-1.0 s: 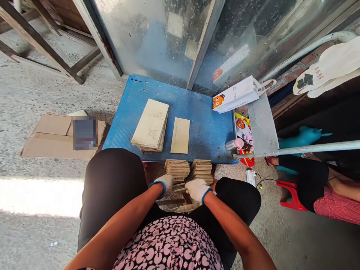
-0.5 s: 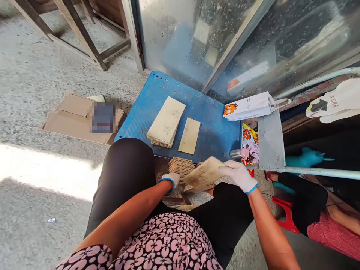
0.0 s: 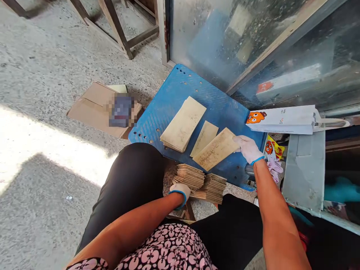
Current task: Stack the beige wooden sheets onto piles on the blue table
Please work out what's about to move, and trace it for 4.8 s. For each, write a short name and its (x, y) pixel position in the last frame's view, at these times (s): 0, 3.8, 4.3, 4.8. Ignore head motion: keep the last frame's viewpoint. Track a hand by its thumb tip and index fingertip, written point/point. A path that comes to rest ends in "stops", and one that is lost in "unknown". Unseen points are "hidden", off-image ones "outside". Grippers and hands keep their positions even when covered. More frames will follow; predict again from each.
beige wooden sheet: (217, 149) (268, 160) stops
beige wooden sheet: hidden (227, 184) (239, 178) (235, 167)
right hand: (232, 138)/(232, 141) (208, 175)/(206, 173) (220, 167)/(218, 170) (224, 162)/(219, 163)

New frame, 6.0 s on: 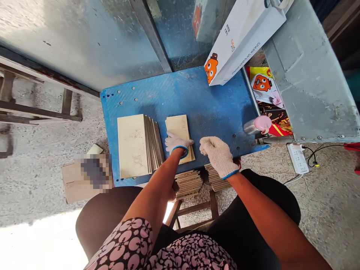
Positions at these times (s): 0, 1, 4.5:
beige wooden sheet: (179, 135) (185, 148) hidden
left hand: (192, 142)/(173, 135) (189, 210)/(190, 200) (173, 118)/(172, 114)

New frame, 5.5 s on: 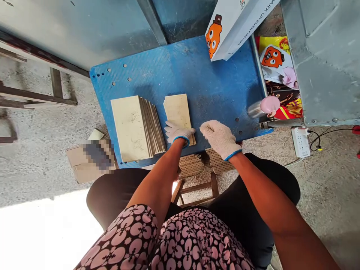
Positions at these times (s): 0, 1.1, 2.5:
beige wooden sheet: (179, 118) (179, 119) (184, 131)
left hand: (192, 132)/(168, 122) (194, 130)/(168, 123) (193, 203)/(192, 177)

